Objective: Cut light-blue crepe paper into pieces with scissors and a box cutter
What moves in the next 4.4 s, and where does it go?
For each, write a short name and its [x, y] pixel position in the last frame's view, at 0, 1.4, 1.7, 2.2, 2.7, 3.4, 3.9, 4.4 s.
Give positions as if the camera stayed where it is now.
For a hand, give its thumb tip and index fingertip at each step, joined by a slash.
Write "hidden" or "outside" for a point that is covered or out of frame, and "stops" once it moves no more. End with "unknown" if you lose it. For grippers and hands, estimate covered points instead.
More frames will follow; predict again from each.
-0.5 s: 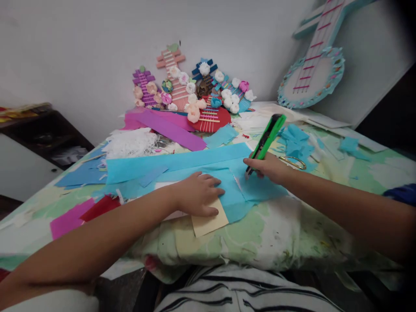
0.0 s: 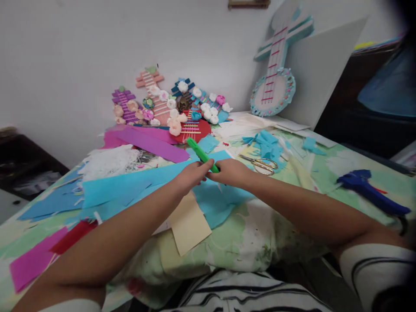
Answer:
green and black box cutter: [203, 156] [186, 156] [187, 154] [177, 160] stops
gold-handled scissors: [258, 163] hidden [245, 149] [221, 156] [226, 167] [235, 165] [226, 178] [230, 173]
left hand: [213, 160]/[210, 171] [183, 161]/[180, 158] [190, 159]/[185, 157] [224, 157]/[225, 167] [226, 161]/[223, 169] [225, 223]/[219, 218] [224, 228]/[224, 225] [222, 229]/[223, 221]

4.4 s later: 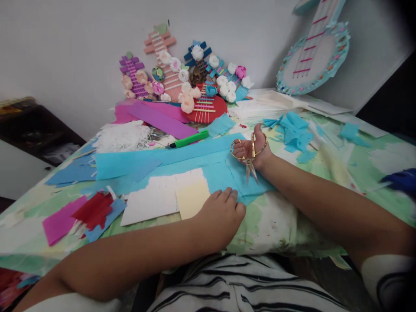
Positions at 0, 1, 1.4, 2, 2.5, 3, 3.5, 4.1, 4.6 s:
gold-handled scissors: [248, 159] [243, 165] [241, 165] [238, 170] [241, 169] [240, 169] [241, 170] [241, 176] [243, 183]
left hand: [236, 217]/[237, 209] [238, 219]/[237, 213] [241, 217]/[238, 212] [245, 223]/[240, 210] [246, 225]/[242, 198] [238, 214]/[239, 211] [240, 212]/[239, 211] [249, 229]/[242, 209] [249, 228]/[245, 210]
right hand: [262, 119]/[240, 142] [250, 118]/[233, 145] [238, 123]/[229, 146] [222, 138]/[225, 154] [225, 136]/[227, 153] [225, 135]/[226, 153] [224, 138]/[227, 155] [221, 148]/[227, 162] [219, 155]/[227, 167]

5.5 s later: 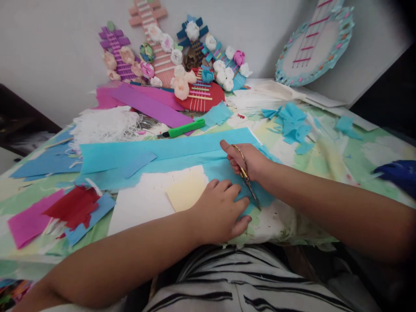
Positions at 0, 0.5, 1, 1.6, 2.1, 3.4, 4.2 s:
gold-handled scissors: [245, 176] [248, 175] [262, 168] [278, 160] [251, 168] [235, 178] [228, 183]
light-blue crepe paper sheet: [194, 157] [194, 157] [194, 157] [201, 148] [200, 149] [197, 157] [195, 157]
left hand: [249, 219]/[245, 203] [248, 217]/[244, 203] [240, 202]/[239, 200] [236, 167]/[231, 170] [232, 181]/[220, 166] [221, 194]/[220, 198] [214, 197]/[210, 199]

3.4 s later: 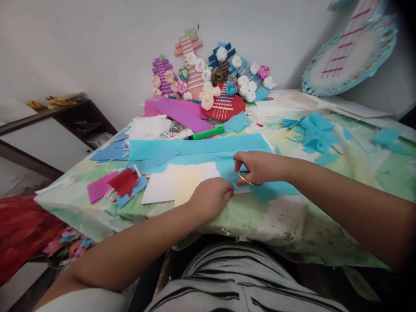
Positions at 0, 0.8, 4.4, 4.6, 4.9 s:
gold-handled scissors: [244, 178] [238, 181] [304, 203] [304, 194] [276, 208]
left hand: [230, 190]/[229, 195] [224, 191]/[220, 194] [303, 182]/[299, 193] [295, 160]/[294, 182] [282, 192]/[271, 187]

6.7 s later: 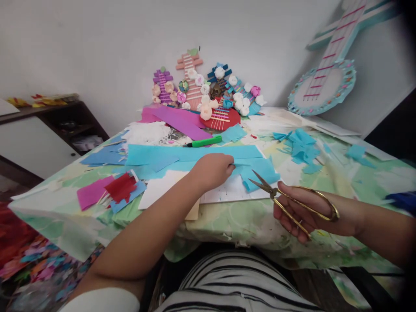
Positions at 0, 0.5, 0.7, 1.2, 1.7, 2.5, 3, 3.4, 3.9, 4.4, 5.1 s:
gold-handled scissors: [286, 199] [263, 185] [260, 184] [256, 184] [258, 187] [251, 183] [253, 180] [288, 180] [262, 171] [259, 171] [219, 145]
light-blue crepe paper sheet: [211, 154] [195, 155] [194, 156] [195, 160] [208, 161] [203, 159] [202, 158] [204, 156] [218, 158] [219, 159] [209, 154]
left hand: [232, 167]/[227, 171] [236, 157]/[231, 160] [236, 156]/[231, 159] [236, 167]/[230, 171] [230, 203]/[230, 205] [233, 201]/[231, 203] [230, 194]/[233, 195] [227, 174]/[224, 180] [222, 136]/[220, 142] [222, 132]/[221, 136] [230, 170]/[230, 175]
right hand: [280, 183]/[278, 218] [254, 170]/[259, 199] [252, 168]/[256, 197] [245, 172]/[254, 193] [246, 176]/[254, 196] [239, 172]/[252, 193] [243, 168]/[255, 190] [279, 186]/[290, 183] [260, 176]/[264, 171] [257, 179]/[263, 173] [216, 141]/[218, 149]

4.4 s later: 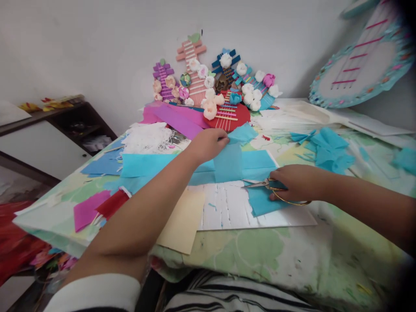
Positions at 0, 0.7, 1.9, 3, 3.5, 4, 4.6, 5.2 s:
gold-handled scissors: [273, 186] [224, 153] [226, 154] [227, 152] [226, 151] [226, 151] [272, 146] [270, 176]
light-blue crepe paper sheet: [224, 169] [211, 171] [212, 176] [213, 176] [213, 177] [213, 177] [218, 171] [224, 170]
left hand: [227, 140]/[226, 144] [236, 196]/[236, 200] [238, 247]/[241, 238] [259, 227]/[241, 191] [260, 233]/[243, 195] [266, 252]/[248, 207] [228, 195]/[229, 196] [226, 130]/[222, 136]
right hand: [270, 198]/[277, 188] [220, 148]/[222, 159] [222, 146]/[224, 153] [223, 144]/[224, 153] [223, 143]/[224, 153] [223, 142]/[224, 154] [264, 157]/[274, 151] [270, 187]/[274, 176]

